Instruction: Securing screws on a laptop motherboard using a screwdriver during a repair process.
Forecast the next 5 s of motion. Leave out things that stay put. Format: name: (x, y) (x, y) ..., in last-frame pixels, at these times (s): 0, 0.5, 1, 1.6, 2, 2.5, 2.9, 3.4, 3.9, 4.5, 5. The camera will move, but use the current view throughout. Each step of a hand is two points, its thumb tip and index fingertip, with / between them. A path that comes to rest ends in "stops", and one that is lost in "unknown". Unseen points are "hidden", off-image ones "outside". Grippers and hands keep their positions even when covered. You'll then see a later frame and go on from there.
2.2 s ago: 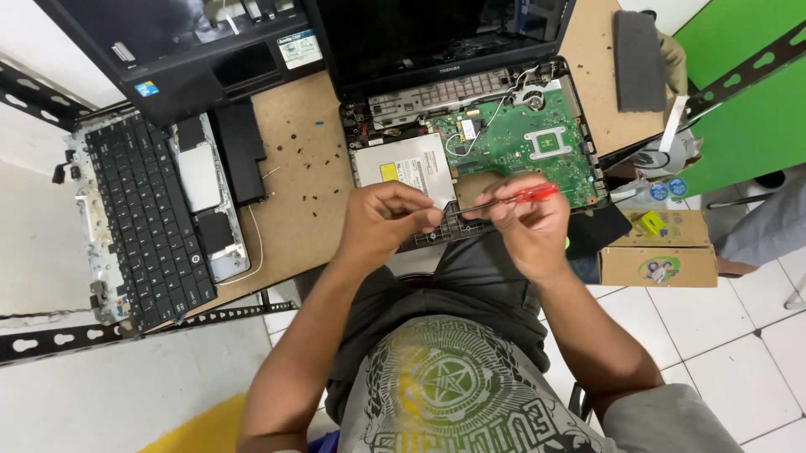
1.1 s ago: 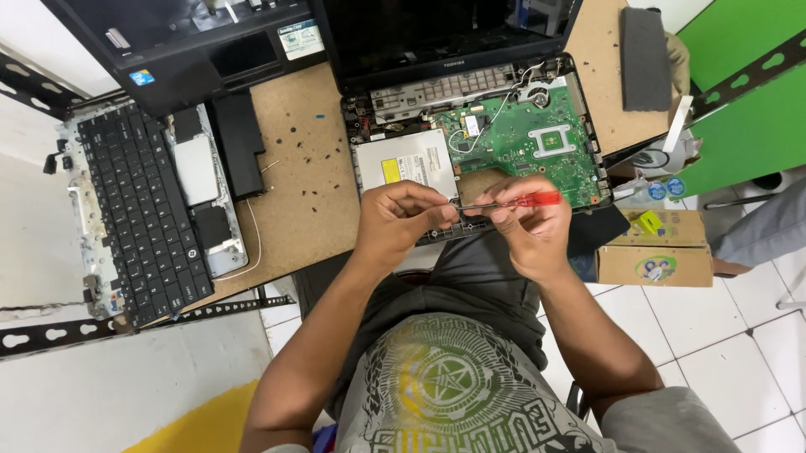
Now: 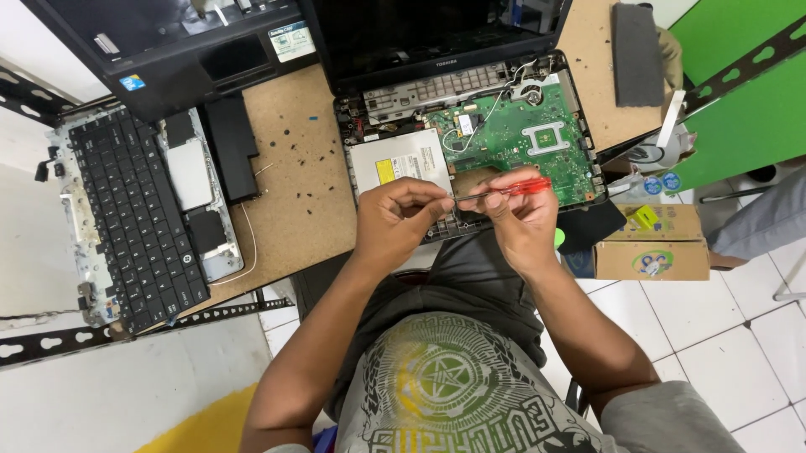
red-handled screwdriver: (511, 189) (513, 188) (513, 187) (514, 187) (582, 155) (579, 125) (570, 127) (567, 127) (562, 134) stops
left hand: (450, 201)/(447, 191) (449, 199)/(445, 190) (450, 197)/(449, 187) (457, 199)/(449, 181) (453, 195)/(453, 176) (533, 222)/(521, 178) (529, 220)/(522, 178) (529, 220)/(522, 178) (525, 199)/(520, 161) (565, 128)/(590, 99) (578, 135)/(569, 137)
right hand: (494, 193)/(498, 182) (495, 194)/(498, 185) (496, 191)/(499, 183) (500, 190)/(500, 183) (562, 148)/(567, 141) (552, 129)/(563, 122) (543, 133)/(556, 124) (541, 134)/(552, 124) (533, 144)/(549, 127) (555, 129)/(551, 136) (558, 134)/(570, 117)

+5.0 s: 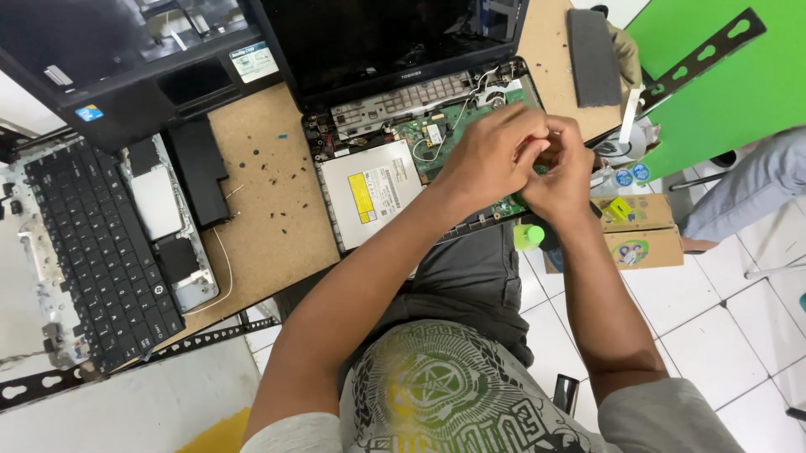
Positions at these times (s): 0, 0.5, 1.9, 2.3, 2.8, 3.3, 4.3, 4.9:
right hand: (526, 141)/(536, 124) (524, 146)/(535, 122) (518, 150)/(526, 158) (519, 153)/(519, 160) (524, 142)/(527, 148) (520, 150)/(518, 159) (513, 148)/(517, 161) (518, 157)/(516, 161)

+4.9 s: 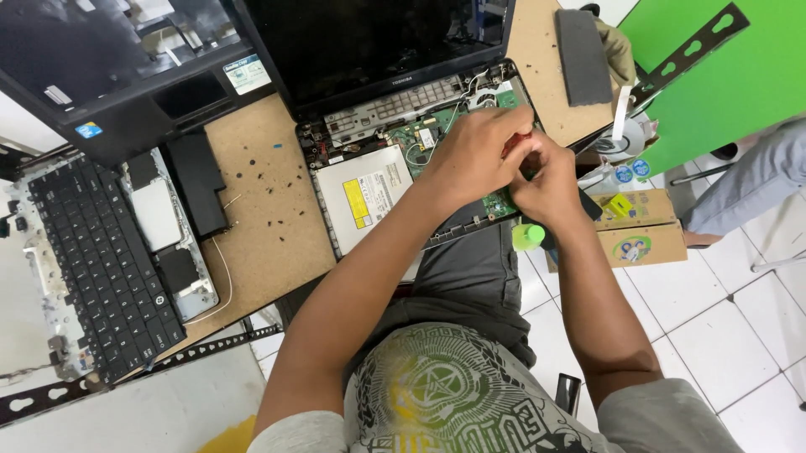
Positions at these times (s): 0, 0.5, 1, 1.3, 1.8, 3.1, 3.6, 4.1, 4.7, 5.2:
left hand: (531, 144)/(518, 143) (525, 139)/(525, 143) (529, 142)/(511, 145) (519, 159)/(546, 148) (534, 144)/(516, 145) (520, 136)/(526, 132) (533, 142)/(530, 139) (532, 136)/(527, 120) (540, 145)/(536, 145) (533, 147)/(543, 139)
right hand: (509, 158)/(507, 162) (505, 161)/(503, 165) (503, 158)/(503, 167) (505, 161)/(503, 178) (510, 163)/(519, 175) (508, 160)/(507, 170) (516, 164)/(523, 177) stops

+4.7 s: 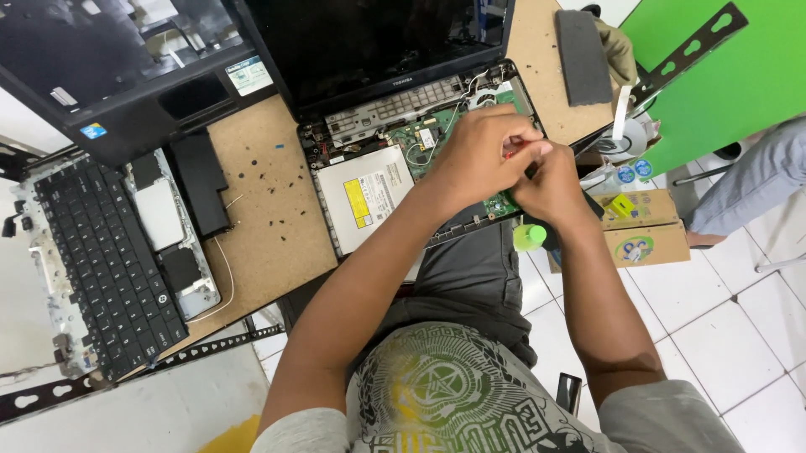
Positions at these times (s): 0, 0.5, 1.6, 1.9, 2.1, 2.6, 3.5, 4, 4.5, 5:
left hand: (538, 144)/(535, 144) (531, 146)/(541, 139) (526, 139)/(525, 125) (528, 139)/(529, 137) (532, 144)/(529, 135) (530, 147)/(527, 131) (520, 133)/(508, 138) (537, 133)/(532, 124) (524, 130)/(509, 142) (524, 136)/(526, 142)
right hand: (512, 156)/(517, 174) (508, 160)/(520, 178) (509, 159)/(507, 171) (506, 160)/(510, 171) (505, 153)/(508, 167) (511, 156)/(512, 167) (503, 155)/(509, 164) (505, 151)/(511, 167) (496, 144)/(498, 155) (500, 149)/(496, 149)

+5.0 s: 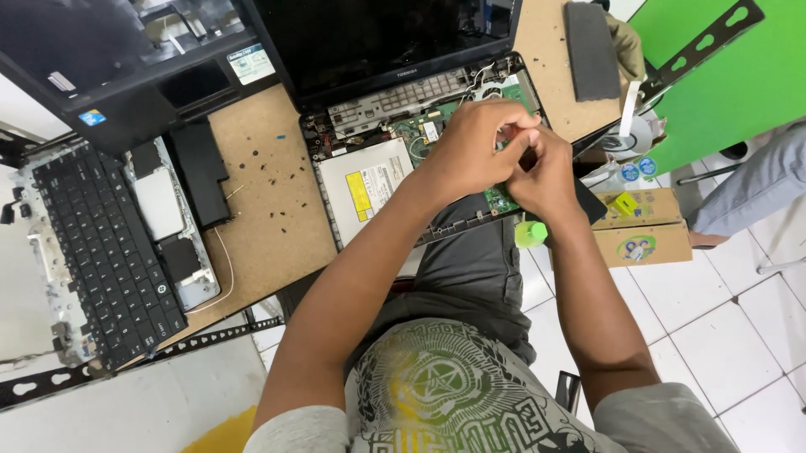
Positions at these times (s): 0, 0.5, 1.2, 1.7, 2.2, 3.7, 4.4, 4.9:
red-handled screwdriver: (515, 132) (580, 128) (617, 146) (617, 143) (642, 149) (600, 160) (591, 164) (581, 165)
left hand: (530, 131)/(532, 137) (484, 121)/(494, 93) (308, 196)/(312, 183) (284, 223)/(285, 207) (293, 218)/(281, 199) (312, 219)/(305, 192) (299, 219)/(295, 196) (298, 212)/(298, 208)
right hand: (504, 144)/(501, 144) (547, 127)/(553, 137) (581, 133)/(601, 121) (585, 134)/(613, 120) (619, 132)/(641, 137) (571, 145)/(586, 146) (561, 146)/(573, 151) (551, 149)/(562, 153)

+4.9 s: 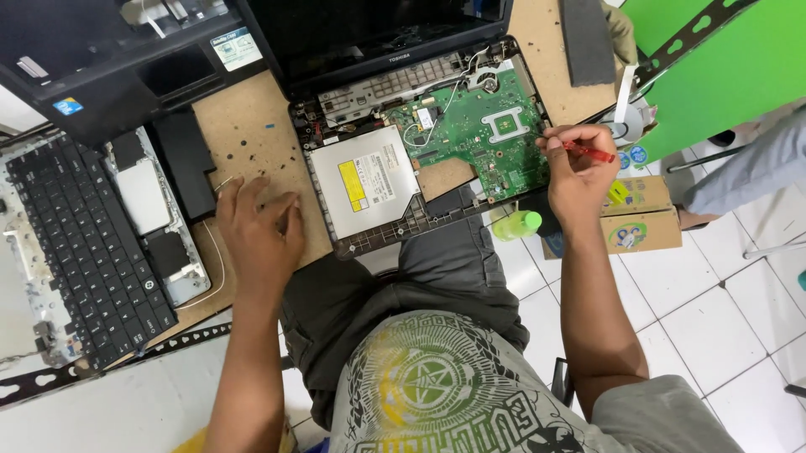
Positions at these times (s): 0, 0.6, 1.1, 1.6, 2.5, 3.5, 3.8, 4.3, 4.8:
red-handled screwdriver: (582, 150) (580, 150) (580, 152) (559, 173) hidden (522, 176) stops
left hand: (292, 202)/(293, 199) (277, 197)/(278, 195) (281, 206)/(288, 202) (288, 206)/(291, 201) (299, 215)/(299, 214) (293, 206)/(295, 202) stops
right hand: (551, 133)/(563, 138) (549, 134)/(560, 139) (548, 136)/(559, 141) (526, 152)/(524, 165) (511, 167)/(504, 160) stops

